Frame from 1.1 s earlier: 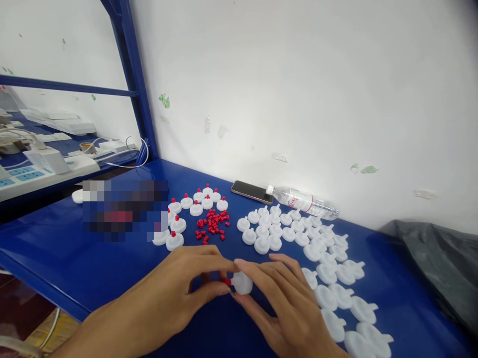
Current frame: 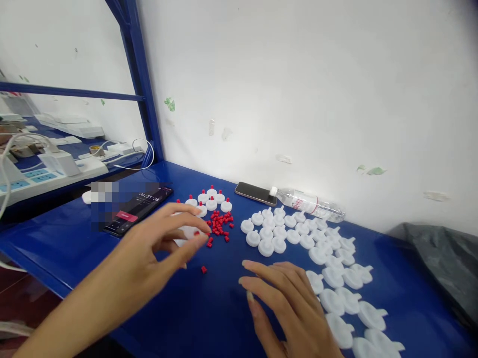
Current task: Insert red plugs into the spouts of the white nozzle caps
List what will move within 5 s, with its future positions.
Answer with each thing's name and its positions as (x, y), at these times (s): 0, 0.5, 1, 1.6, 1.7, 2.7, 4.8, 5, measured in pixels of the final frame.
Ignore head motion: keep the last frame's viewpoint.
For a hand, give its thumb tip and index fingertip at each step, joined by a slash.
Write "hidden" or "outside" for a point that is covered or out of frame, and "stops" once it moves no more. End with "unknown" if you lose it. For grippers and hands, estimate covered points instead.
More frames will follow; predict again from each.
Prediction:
white nozzle cap: (190, 235) (175, 262) (170, 250) (164, 238) stops
white nozzle cap: (266, 248) (266, 248) (266, 248) (254, 263) (253, 265) (248, 285) (153, 218) (156, 220)
small red plug: (197, 234) hidden hidden (163, 231) stops
left hand: (207, 241)/(210, 228) (185, 249)/(180, 254) (183, 231)/(187, 227) (203, 269)/(206, 277) (208, 267)/(211, 274) (234, 288)/(252, 293) (156, 210)/(160, 213) unknown
right hand: (264, 293)/(246, 285) (256, 294)/(236, 290) (256, 288)/(238, 283) (258, 275)/(252, 246) (255, 275)/(248, 250) (254, 290)/(244, 267) (245, 278)/(242, 243) (245, 276)/(240, 245)

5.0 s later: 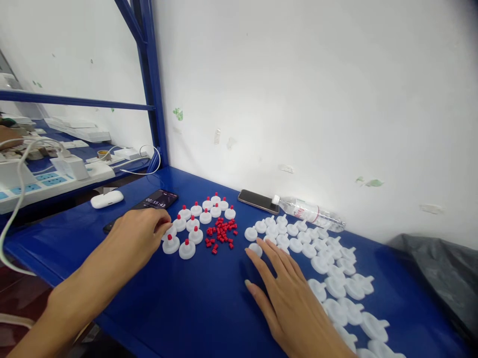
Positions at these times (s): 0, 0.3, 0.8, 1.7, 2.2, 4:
white nozzle cap: (166, 226) (170, 228) (174, 225) (180, 221) stops
white nozzle cap: (255, 250) (254, 266) (259, 274) (258, 284) (261, 286) (247, 213)
small red plug: hidden hidden hidden hidden (245, 278) (249, 207)
right hand: (251, 284)/(246, 253) (257, 278)/(253, 252) (261, 281)/(252, 264) (260, 290)/(254, 268) (264, 295)/(258, 265) (252, 227)/(248, 230)

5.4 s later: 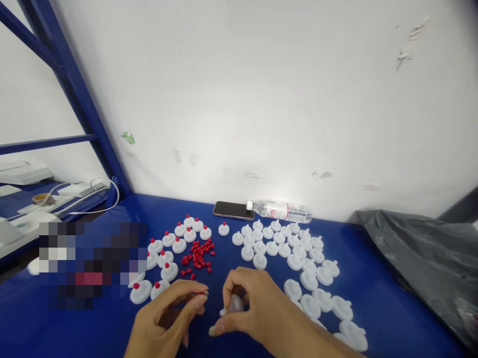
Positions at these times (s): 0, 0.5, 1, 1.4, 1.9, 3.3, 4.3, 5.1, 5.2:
white nozzle cap: (235, 305) (220, 305) (207, 298) (201, 303) (213, 274) (219, 246) stops
white nozzle cap: (238, 239) (238, 239) (238, 239) (238, 239) hidden (236, 249) (212, 279) (198, 284) (197, 284)
small red plug: (205, 292) (211, 306) (204, 285) hidden hidden (220, 238) stops
left hand: (204, 293)/(204, 292) (212, 309)/(216, 308) (190, 296)/(203, 296) (174, 299)/(193, 308) (182, 278)/(192, 267) (180, 280)/(191, 271) (188, 287)/(209, 281) (159, 295)/(185, 296) (160, 296)/(186, 301)
right hand: (209, 341)/(226, 312) (207, 326)/(223, 311) (206, 307)/(213, 309) (204, 318)/(219, 339) (208, 282)/(199, 268) (231, 246)/(235, 250) (183, 328)/(192, 282) (208, 300)/(168, 286) (206, 297)/(168, 282)

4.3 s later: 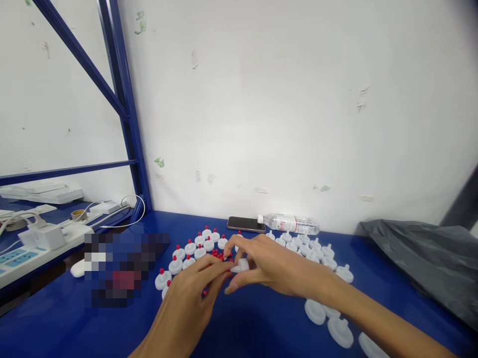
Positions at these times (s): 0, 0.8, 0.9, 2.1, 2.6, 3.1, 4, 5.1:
white nozzle cap: (242, 266) (233, 264) (232, 266) (247, 255) stops
white nozzle cap: (264, 259) (264, 259) (264, 259) (264, 259) (257, 250) (245, 266) (232, 262) (255, 265)
small red plug: hidden hidden hidden hidden hidden hidden (215, 266) (256, 257)
left hand: (224, 270)/(239, 267) (203, 274)/(223, 276) (203, 274)/(224, 279) (198, 288)/(203, 291) (216, 274)/(224, 278) (220, 269)/(236, 269) (202, 269)/(222, 259) (199, 280)/(201, 288)
right hand: (227, 294)/(227, 265) (243, 275)/(214, 260) (241, 274)/(212, 258) (258, 250)/(260, 244) (258, 247)/(260, 247) (234, 283)/(240, 261) (233, 273)/(220, 259) (273, 257)/(274, 252)

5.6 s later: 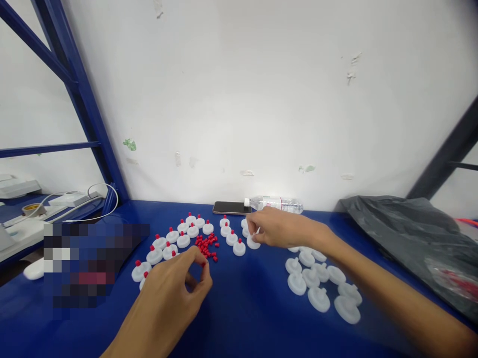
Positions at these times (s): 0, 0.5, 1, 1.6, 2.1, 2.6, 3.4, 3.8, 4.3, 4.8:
white nozzle cap: (253, 242) (235, 251) (229, 250) (217, 245) (215, 248) (243, 221) (239, 226) stops
white nozzle cap: hidden hidden hidden hidden hidden (258, 236) (258, 236) (246, 264) (241, 267) (240, 279)
small red plug: hidden (213, 255) (211, 255) (203, 250) (202, 253) (239, 216) stops
small red plug: hidden hidden hidden hidden hidden hidden hidden (218, 261) (226, 269) (227, 277)
left hand: (207, 266)/(206, 273) (210, 256)/(218, 254) (209, 258)/(216, 248) (194, 255)/(203, 258) (191, 258)/(204, 257) (206, 272)/(213, 255) (206, 264)/(210, 270) (214, 262)/(222, 262) (223, 271)/(230, 268) (215, 274)/(227, 288)
right hand: (259, 237)/(256, 239) (230, 265)/(226, 260) (216, 278)/(215, 245) (219, 257)/(199, 244) (221, 254)/(197, 259) (237, 223)/(240, 221) (250, 219)/(251, 220) (233, 283)/(235, 254) (234, 291)/(226, 258) (231, 299)/(231, 281)

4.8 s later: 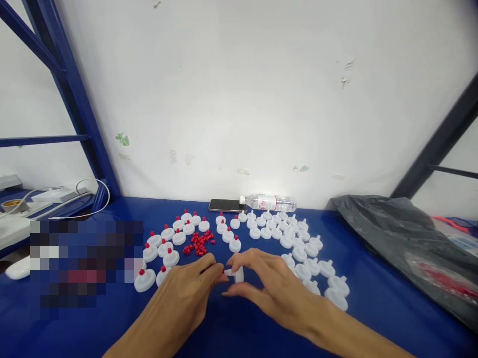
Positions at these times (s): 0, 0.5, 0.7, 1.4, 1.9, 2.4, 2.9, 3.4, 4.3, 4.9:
white nozzle cap: (238, 273) (241, 263) (237, 281) stops
white nozzle cap: (255, 233) (255, 233) (255, 233) (254, 238) (241, 260) (236, 267) hidden hidden (255, 249) (255, 249)
white nozzle cap: hidden hidden hidden hidden hidden hidden (290, 259) (290, 259) (290, 259) (271, 273)
small red plug: (223, 272) (231, 265) (238, 270) stops
small red plug: hidden hidden hidden hidden (227, 263) (222, 266) hidden hidden (256, 242) (256, 242)
left hand: (212, 270)/(223, 283) (199, 267)/(208, 255) (199, 268)/(206, 266) (205, 260)/(212, 257) (224, 265)/(232, 260) (216, 263)/(228, 264) (206, 274)/(226, 280) (201, 278)/(228, 277) (192, 264)/(198, 258) (197, 263)/(198, 263)
right hand: (228, 293)/(228, 275) (234, 271)/(230, 268) (230, 282)/(233, 276) (253, 242)/(250, 238) (244, 271)/(230, 248) (243, 267)/(222, 256) (249, 272)/(222, 265) (244, 279)/(218, 261) (277, 251)/(283, 250) (261, 262)/(266, 249)

